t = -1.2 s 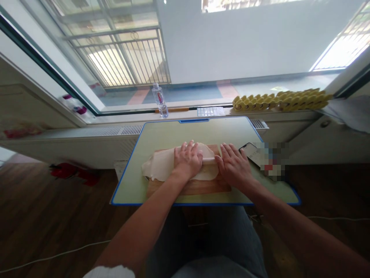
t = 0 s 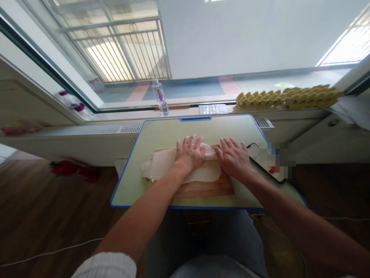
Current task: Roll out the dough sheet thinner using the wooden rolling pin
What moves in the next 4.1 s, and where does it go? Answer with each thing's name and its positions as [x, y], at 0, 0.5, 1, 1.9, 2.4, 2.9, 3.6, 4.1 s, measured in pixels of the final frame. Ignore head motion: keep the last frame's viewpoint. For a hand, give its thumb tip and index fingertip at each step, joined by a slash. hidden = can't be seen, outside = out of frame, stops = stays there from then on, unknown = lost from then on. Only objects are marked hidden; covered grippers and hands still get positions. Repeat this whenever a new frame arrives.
wooden rolling pin: [208, 157] [210, 168] [191, 161] [196, 153] [197, 154] [202, 172] [199, 155] [200, 163]
left hand: [204, 146]/[202, 137] [204, 173]/[205, 166] [187, 164]/[184, 158] [193, 149]/[192, 145] [191, 146]/[189, 144] [195, 160]/[193, 149] [190, 140]/[190, 135] [197, 155]/[195, 146]
right hand: [217, 147]/[220, 138] [222, 158]/[221, 151] [199, 145]/[200, 136] [203, 148]/[207, 139] [202, 144]/[208, 136] [206, 159]/[212, 146] [205, 140]/[210, 132] [206, 155]/[211, 143]

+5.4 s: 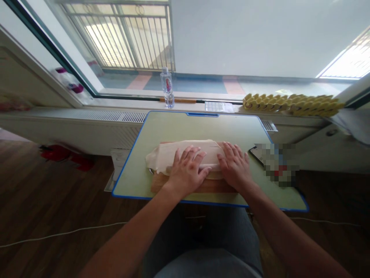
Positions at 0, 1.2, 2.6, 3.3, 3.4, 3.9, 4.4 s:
wooden rolling pin: [209, 168] [206, 150] [201, 150] [200, 158] [200, 153] [199, 143] [201, 159]
left hand: [209, 168]/[206, 155] [203, 145]/[200, 136] [197, 147]/[195, 139] [197, 158]/[194, 146] [197, 151]/[195, 141] [198, 134]/[195, 129] [198, 164]/[200, 158]
right hand: [221, 155]/[222, 144] [211, 140]/[213, 136] [206, 142]/[213, 133] [208, 151]/[214, 141] [206, 145]/[212, 135] [204, 130]/[210, 123] [209, 156]/[212, 145]

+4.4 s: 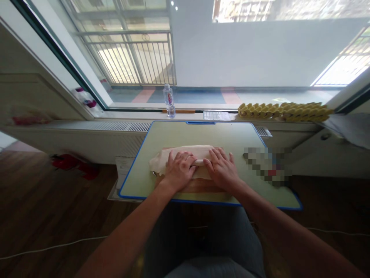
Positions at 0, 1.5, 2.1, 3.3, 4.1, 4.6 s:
wooden rolling pin: [199, 162] [193, 173] [194, 169] [221, 159] [222, 176] [205, 174]
left hand: [196, 167]/[198, 161] [193, 177]/[190, 164] [189, 174]/[188, 166] [214, 145]/[211, 138] [216, 175]/[211, 160] [194, 178]/[194, 170]
right hand: [206, 159]/[209, 150] [200, 165]/[204, 153] [205, 162]/[206, 153] [234, 163]/[230, 154] [237, 181]/[231, 171] [220, 177]/[215, 171]

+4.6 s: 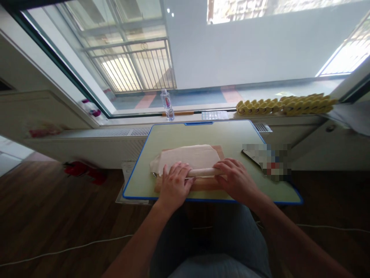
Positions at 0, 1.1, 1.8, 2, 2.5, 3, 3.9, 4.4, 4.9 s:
wooden rolling pin: [202, 172] [192, 173] [205, 145] [204, 138] [199, 138] [205, 135] [216, 142] [210, 149] [193, 166]
pale dough sheet: [186, 160] [186, 160] [186, 160] [188, 163] [190, 163] [191, 163] [198, 170] [199, 173] [199, 174]
left hand: [192, 177]/[192, 169] [183, 177]/[183, 166] [172, 161]/[171, 152] [163, 161]/[162, 156] [163, 158]/[162, 150] [164, 154]/[163, 154] [167, 160]/[168, 160] [164, 163]/[167, 161] [177, 161]/[179, 158]
right hand: [218, 175]/[213, 168] [201, 178]/[203, 164] [212, 153]/[214, 150] [210, 145]/[212, 142] [202, 146]/[205, 142] [210, 144]/[213, 139] [224, 153]/[224, 146] [221, 158]/[217, 151] [207, 166]/[204, 158]

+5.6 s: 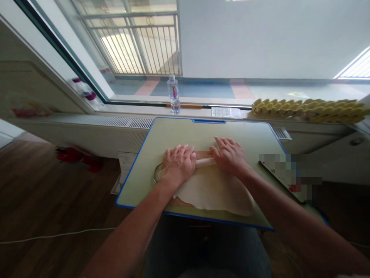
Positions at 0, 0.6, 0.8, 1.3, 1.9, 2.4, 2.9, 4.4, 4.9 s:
wooden rolling pin: [204, 161] [206, 162] [209, 165] [212, 161] [210, 158] [211, 160] [209, 158] [209, 158] [212, 160]
left hand: [194, 155]/[194, 148] [197, 161]/[196, 153] [199, 166]/[198, 155] [202, 160]/[201, 151] [199, 151]/[198, 152] [201, 154]/[198, 152] [199, 149]/[197, 149] [201, 147]/[200, 145] [207, 155]/[204, 149]
right hand: [212, 147]/[215, 137] [216, 153]/[218, 145] [221, 160]/[220, 152] [219, 148]/[219, 148] [215, 140]/[220, 150] [216, 146]/[219, 150] [213, 141]/[216, 148] [216, 148]/[215, 148] [220, 151]/[219, 148]

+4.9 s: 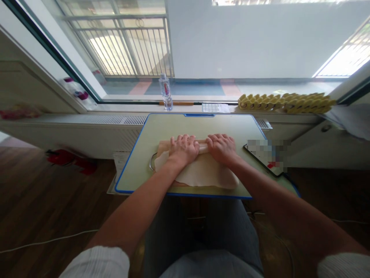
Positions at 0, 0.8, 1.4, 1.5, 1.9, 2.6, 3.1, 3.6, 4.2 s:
wooden rolling pin: [202, 148] [203, 147] [198, 160] [194, 161] [176, 158] [177, 150] [178, 148] [178, 145] [175, 151]
left hand: [197, 143]/[195, 139] [199, 139]/[196, 134] [191, 168]/[190, 162] [185, 168]/[185, 162] [169, 164]/[167, 155] [169, 143]/[168, 140] [169, 139]/[168, 140] [168, 134]/[168, 138] [162, 144]/[159, 149]
right hand: [209, 139]/[209, 138] [206, 136]/[209, 130] [210, 152]/[207, 149] [205, 149]/[202, 147] [186, 144]/[186, 140] [181, 135]/[182, 132] [180, 132]/[182, 131] [179, 127]/[182, 128] [185, 141]/[184, 136]

